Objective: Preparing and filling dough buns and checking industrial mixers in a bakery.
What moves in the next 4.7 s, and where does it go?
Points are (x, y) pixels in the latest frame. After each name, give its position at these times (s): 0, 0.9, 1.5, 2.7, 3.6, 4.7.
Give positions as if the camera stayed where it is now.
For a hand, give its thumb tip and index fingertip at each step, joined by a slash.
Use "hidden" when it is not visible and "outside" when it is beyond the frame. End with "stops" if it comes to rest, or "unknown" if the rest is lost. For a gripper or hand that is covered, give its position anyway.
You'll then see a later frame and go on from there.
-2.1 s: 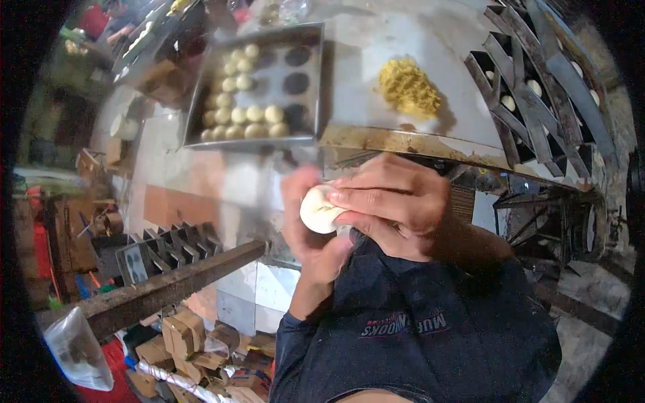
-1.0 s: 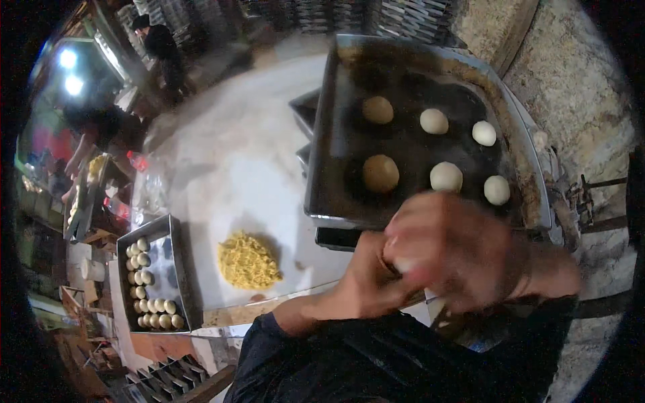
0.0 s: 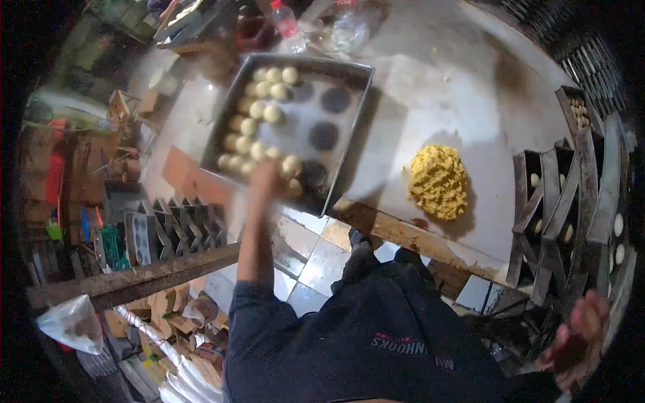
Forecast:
pale dough ball: (291, 164) (485, 222) (359, 251) (418, 157) (325, 312) (592, 304)
left hand: (289, 172)/(283, 161) (507, 254)/(507, 226) (372, 281)/(383, 276) (439, 154)/(435, 140) (347, 321)/(319, 310) (574, 316)/(580, 301)
right hand: (564, 329)/(577, 305) (513, 273)/(529, 240) (391, 265)/(385, 252) (461, 168)/(463, 154) (329, 342)/(332, 333) (582, 323)/(593, 308)

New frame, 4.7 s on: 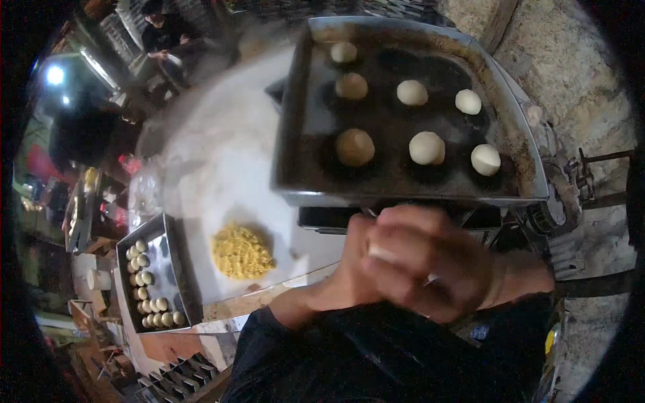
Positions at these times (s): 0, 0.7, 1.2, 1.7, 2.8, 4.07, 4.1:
pale dough ball: (381, 251) (388, 60) stops
pale dough ball: (147, 278) (147, 278) (147, 278) (305, 255) (260, 310) (225, 272) (224, 286)
left hand: (428, 257)/(419, 236) (290, 312)/(288, 287) (158, 263)/(157, 272) (259, 282)/(232, 246) (210, 343)/(218, 326) (190, 317)/(172, 291) (179, 330)/(168, 300)
right hand: (384, 288)/(373, 261) (379, 20)/(371, 11) (304, 306)/(290, 270) (258, 280)/(254, 259) (233, 258)/(228, 249) (184, 309)/(182, 295) (182, 320)/(177, 309)

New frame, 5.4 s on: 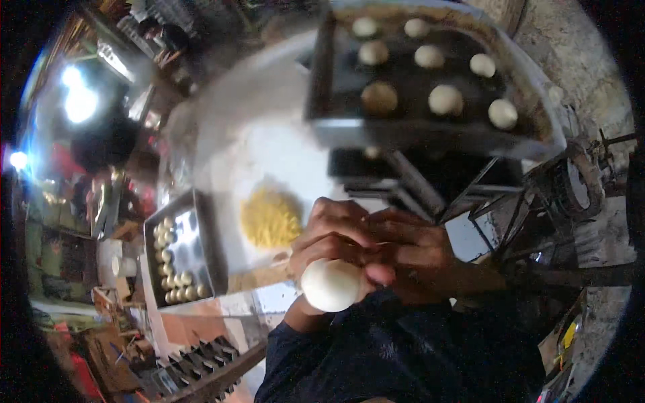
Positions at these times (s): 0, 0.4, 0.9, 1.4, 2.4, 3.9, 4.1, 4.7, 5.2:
pale dough ball: (331, 284) (494, 162) (460, 36) hidden hidden hidden hidden hidden hidden
metal baking tray with dark round marks: (141, 363) (141, 363) (141, 363) (141, 363) (141, 363) (251, 371) (411, 207) (430, 58) (402, 61)
left hand: (395, 263)/(369, 239) (502, 208)/(495, 183) (364, 253)/(338, 219) outside outside (308, 372)/(300, 365) (315, 349)/(306, 341) (294, 318)/(289, 307) (194, 265)/(193, 277)
right hand: (374, 275)/(362, 256) (509, 158)/(494, 137) (449, 32)/(449, 17) (277, 379)/(259, 385) (193, 392)/(203, 386) outside (550, 321)/(545, 319) (555, 107)/(540, 88) (477, 236)/(473, 212)

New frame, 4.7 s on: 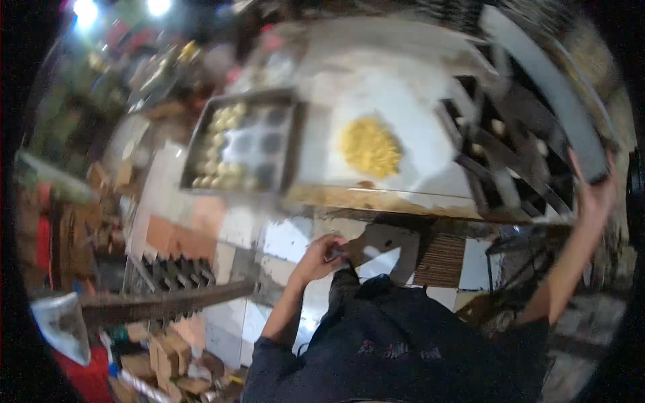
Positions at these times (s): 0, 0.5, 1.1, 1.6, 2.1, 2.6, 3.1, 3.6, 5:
pale dough ball: (231, 170) (231, 170) (362, 159) (321, 210) (321, 217) (315, 188) (336, 177) (309, 169) (398, 247)
left hand: (344, 255)/(344, 242) (243, 167)/(232, 180) (370, 148)/(343, 111) (326, 186)/(317, 163) (298, 200)/(312, 196) (324, 148)/(328, 145) (344, 138)/(350, 140) (320, 168)/(297, 148) (505, 251)/(508, 197)
right hand: (604, 151)/(597, 142) (561, 196)/(561, 180) (365, 135)/(364, 117) (318, 177)/(315, 170) (330, 174)/(329, 170) (368, 159)/(370, 145) (371, 135)/(367, 121) (309, 157)/(316, 140) (495, 244)/(499, 228)

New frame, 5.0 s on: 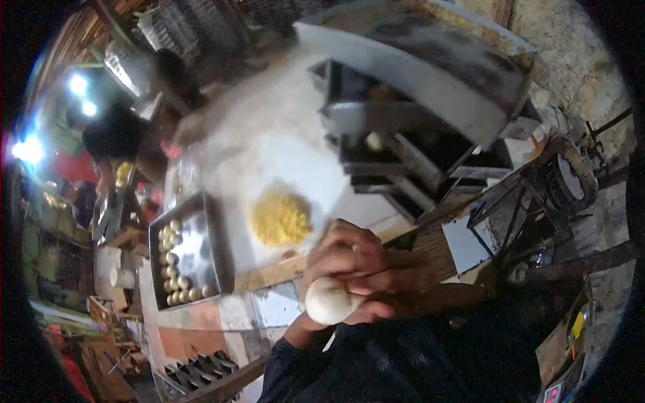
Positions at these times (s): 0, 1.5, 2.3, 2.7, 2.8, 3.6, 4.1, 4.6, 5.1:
pale dough ball: (208, 290) (208, 290) (326, 228) (291, 270) (266, 290) (254, 266) (259, 237) (246, 232) (222, 332)
left hand: (387, 300)/(363, 249) (216, 288)/(212, 287) (321, 221)/(308, 205) (278, 279)/(277, 262) (250, 298)/(257, 286) (231, 256)/(238, 242) (242, 219)/(249, 215) (234, 231)/(227, 220) (206, 345)/(200, 318)
right hand: (369, 299)/(360, 287) (423, 166)/(398, 142) (327, 226)/(317, 193) (270, 262)/(266, 253) (248, 276)/(245, 268) (289, 218)/(285, 210) (270, 200)/(261, 189) (239, 227)/(240, 217) (209, 331)/(204, 319)

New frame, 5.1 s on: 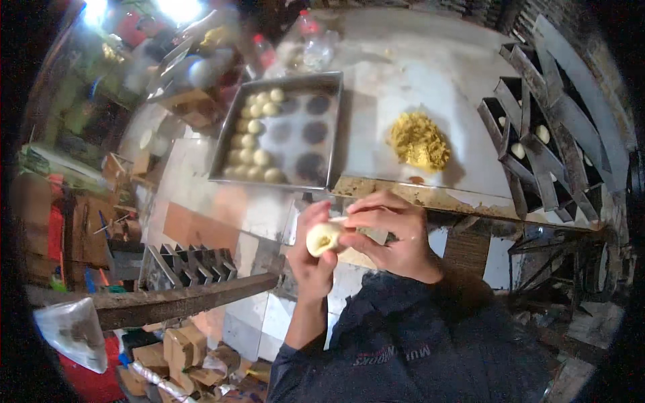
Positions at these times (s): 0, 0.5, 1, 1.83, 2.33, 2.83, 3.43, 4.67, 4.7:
pale dough ball: (324, 239) (352, 256) (490, 231) (623, 131) hidden hidden (613, 147) hidden hidden
pale dough ball: (249, 141) (249, 141) (249, 141) (249, 141) (249, 141) (350, 166) (446, 196) (366, 207) (363, 207)
left hand: (331, 251)/(325, 209) (367, 278)/(338, 245) (544, 265)/(520, 181) (609, 230)/(617, 210) (347, 145)/(344, 134) (260, 124)/(246, 132) (501, 184)/(490, 141) (377, 174)/(383, 161) (378, 167)/(382, 152)
right hand: (345, 232)/(349, 213) (353, 283)/(354, 266) (533, 258)/(542, 258) unknown

